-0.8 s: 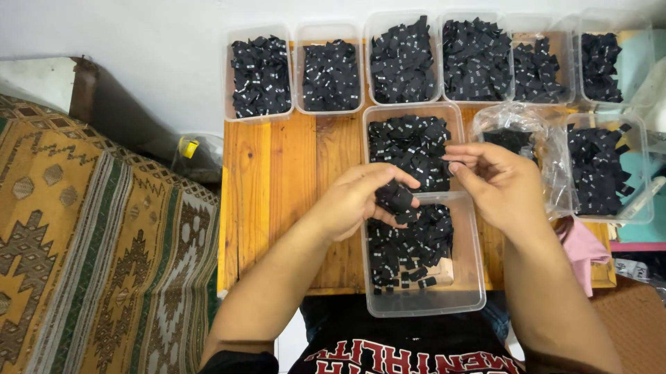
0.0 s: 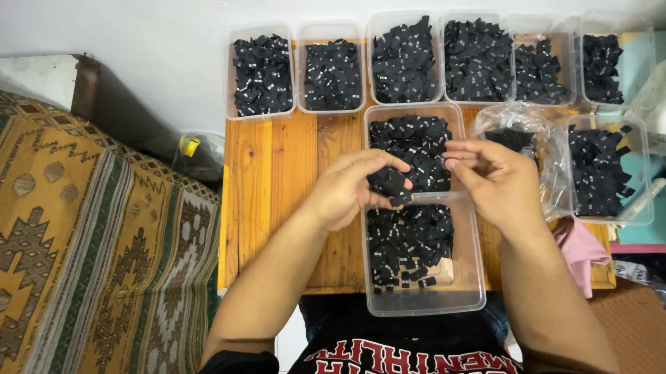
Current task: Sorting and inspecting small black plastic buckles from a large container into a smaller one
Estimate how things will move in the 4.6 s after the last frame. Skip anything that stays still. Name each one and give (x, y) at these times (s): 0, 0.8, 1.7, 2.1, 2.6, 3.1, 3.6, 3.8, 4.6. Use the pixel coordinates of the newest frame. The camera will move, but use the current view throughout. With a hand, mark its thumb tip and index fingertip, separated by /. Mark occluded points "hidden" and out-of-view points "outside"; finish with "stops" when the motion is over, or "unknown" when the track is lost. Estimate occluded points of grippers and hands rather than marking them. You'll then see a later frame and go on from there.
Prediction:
left hand: (385, 159)/(406, 167) (402, 185)/(407, 160) (409, 190)/(411, 166) (413, 200)/(412, 167) (407, 189)/(413, 166) (397, 180)/(413, 165) stops
right hand: (447, 163)/(447, 143) (431, 178)/(426, 162) (422, 186)/(420, 183) (420, 188)/(420, 188) (443, 163)/(440, 160) (419, 184)/(418, 178) (431, 172)/(432, 165) (429, 172)/(428, 164) (413, 186)/(416, 181)

